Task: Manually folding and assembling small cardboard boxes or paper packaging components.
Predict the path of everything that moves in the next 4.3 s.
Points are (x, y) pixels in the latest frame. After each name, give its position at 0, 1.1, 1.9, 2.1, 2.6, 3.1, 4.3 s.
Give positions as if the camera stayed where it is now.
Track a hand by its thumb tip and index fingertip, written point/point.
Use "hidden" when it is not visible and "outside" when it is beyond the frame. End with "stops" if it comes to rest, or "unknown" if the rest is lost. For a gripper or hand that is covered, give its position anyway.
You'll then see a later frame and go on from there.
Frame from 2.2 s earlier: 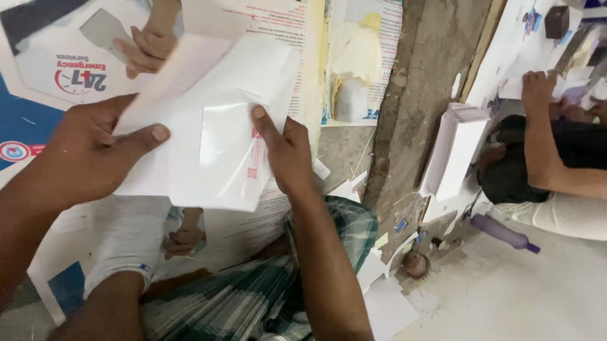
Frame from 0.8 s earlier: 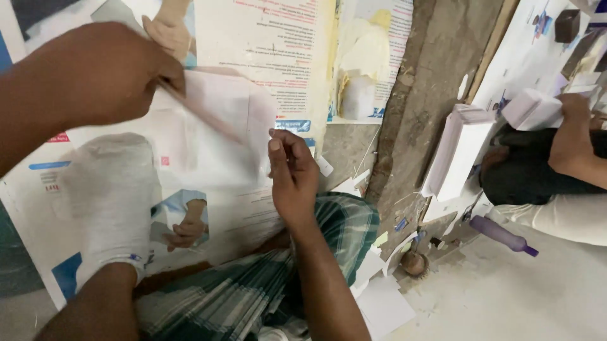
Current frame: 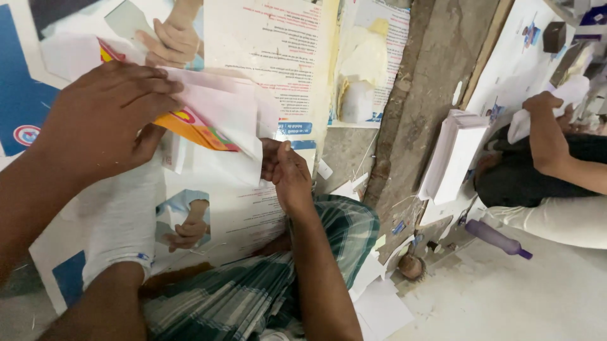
stack of white paper packaging blanks with colorful print: (194, 123) (214, 127) (203, 129) (199, 128) stops
left hand: (159, 126)/(178, 101) (177, 112)/(180, 100) (172, 134)/(167, 112) (177, 131)/(166, 110) (171, 126)/(165, 103) (176, 131)/(166, 104) (176, 127)/(168, 103)
right hand: (289, 143)/(259, 144) (300, 140)/(278, 131) (253, 166)/(259, 159) (268, 161)/(256, 150) (269, 161)/(269, 136) (259, 164)/(264, 154) (258, 161)/(262, 134)

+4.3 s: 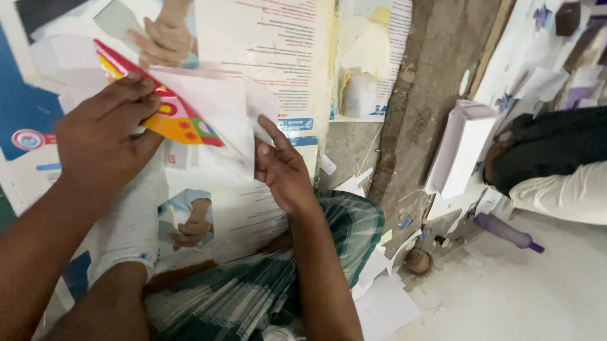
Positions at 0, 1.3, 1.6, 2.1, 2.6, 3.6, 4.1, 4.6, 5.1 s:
left hand: (166, 120)/(155, 95) (155, 123)/(146, 104) (160, 118)/(147, 96) (156, 120)/(141, 98) (154, 118)/(137, 97) (158, 110)/(147, 94) (150, 114)/(138, 98) (148, 116)/(132, 99) (155, 114)/(134, 98)
right hand: (253, 153)/(256, 125) (254, 151)/(251, 128) (248, 149)/(249, 123) (246, 153)/(248, 142) (244, 150)/(246, 123) (242, 146)/(241, 121) (244, 141)/(250, 131) (247, 146)/(241, 123) (238, 147)/(240, 135)

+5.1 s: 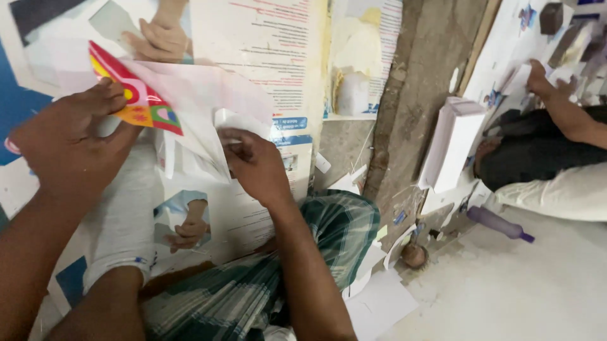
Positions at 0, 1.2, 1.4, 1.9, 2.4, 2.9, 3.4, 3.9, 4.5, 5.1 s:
stack of white paper packaging blanks with colorful print: (180, 114) (174, 118) (180, 111) (177, 111) (173, 115) (176, 108) (170, 113) (175, 104) (174, 106) (167, 108)
left hand: (144, 119)/(122, 103) (130, 123)/(101, 105) (143, 113)/(116, 98) (133, 122)/(108, 107) (135, 115)/(107, 102) (134, 117)/(107, 103) (131, 117)/(100, 102) (130, 116)/(102, 108) (124, 120)/(97, 104) (126, 115)/(94, 104)
right hand: (230, 149)/(231, 137) (223, 151)/(221, 136) (220, 141)/(219, 122) (221, 151)/(226, 143) (220, 144)/(221, 118) (214, 148)/(221, 138) (220, 142)/(219, 113) (210, 134)/(222, 91) (206, 146)/(212, 134) (211, 151)/(213, 140)

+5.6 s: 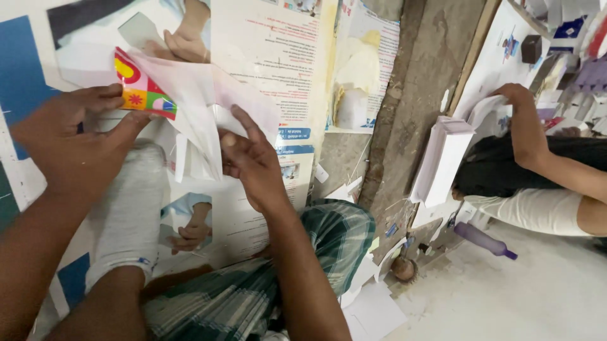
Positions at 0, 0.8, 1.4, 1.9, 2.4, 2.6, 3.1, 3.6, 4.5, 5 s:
left hand: (143, 118)/(114, 112) (158, 122)/(120, 102) (141, 113)/(113, 92) (124, 124)/(108, 104) (115, 118)/(100, 108) (110, 119)/(97, 111) (122, 108)/(102, 105) (114, 119)/(97, 113) (180, 147)/(197, 106) (188, 128)/(191, 92)
right hand: (217, 144)/(219, 117) (234, 142)/(223, 126) (236, 144)/(228, 134) (204, 151)/(206, 134) (216, 145)/(214, 121) (210, 143)/(215, 132) (213, 138)/(212, 112) (211, 146)/(216, 134) (211, 135)/(220, 104) (196, 166)/(218, 115)

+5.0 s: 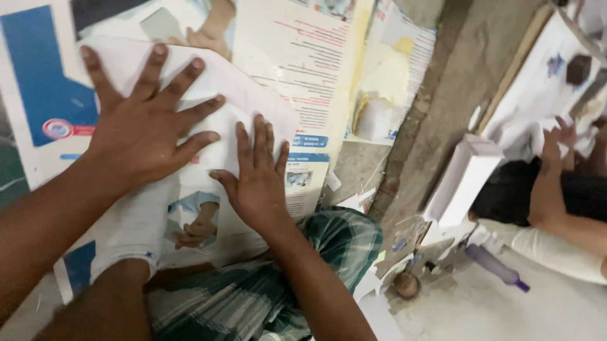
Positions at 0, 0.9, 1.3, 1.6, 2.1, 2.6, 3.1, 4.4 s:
stack of white paper packaging blanks with colorful print: (194, 114) (205, 118) (205, 116) (181, 113) (207, 109) (230, 67) (206, 55) (131, 154)
left hand: (207, 131)/(214, 93) (211, 137)/(209, 50) (187, 80)/(176, 18) (168, 85)/(175, 27) (129, 90)/(142, 63) (187, 36)/(176, 3) (203, 42)/(218, 16) (134, 184)/(53, 116)
right hand: (212, 166)/(239, 117) (290, 173)/(302, 157) (267, 157)/(282, 157) (232, 167)/(250, 144) (243, 133)/(250, 116) (271, 95)/(274, 104) (320, 82)/(312, 74) (250, 127)/(171, 93)

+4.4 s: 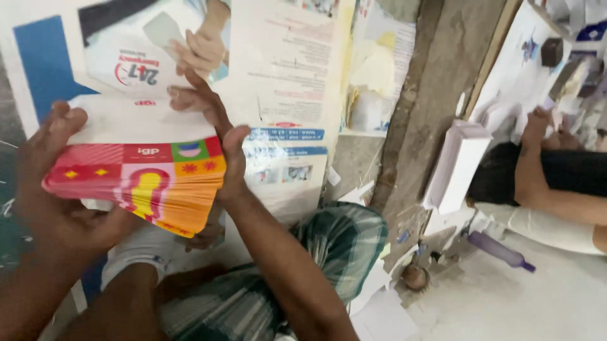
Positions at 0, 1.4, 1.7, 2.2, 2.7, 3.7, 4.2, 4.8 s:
stack of white paper packaging blanks with colorful print: (142, 156) (174, 97) (172, 92) (162, 100) (162, 103) (177, 100) (173, 78) (189, 82)
left hand: (143, 186)/(78, 121) (171, 121)/(132, 95) (160, 116)/(132, 93) (208, 152)/(154, 99) (193, 144)/(139, 80) (202, 161)/(148, 82) unknown
right hand: (249, 127)/(175, 103) (228, 87)/(237, 39) (274, 74)/(278, 43) (210, 156)/(203, 146) (223, 143)/(221, 133) (241, 132)/(239, 121) (217, 125)/(238, 86) (237, 127)/(265, 92)

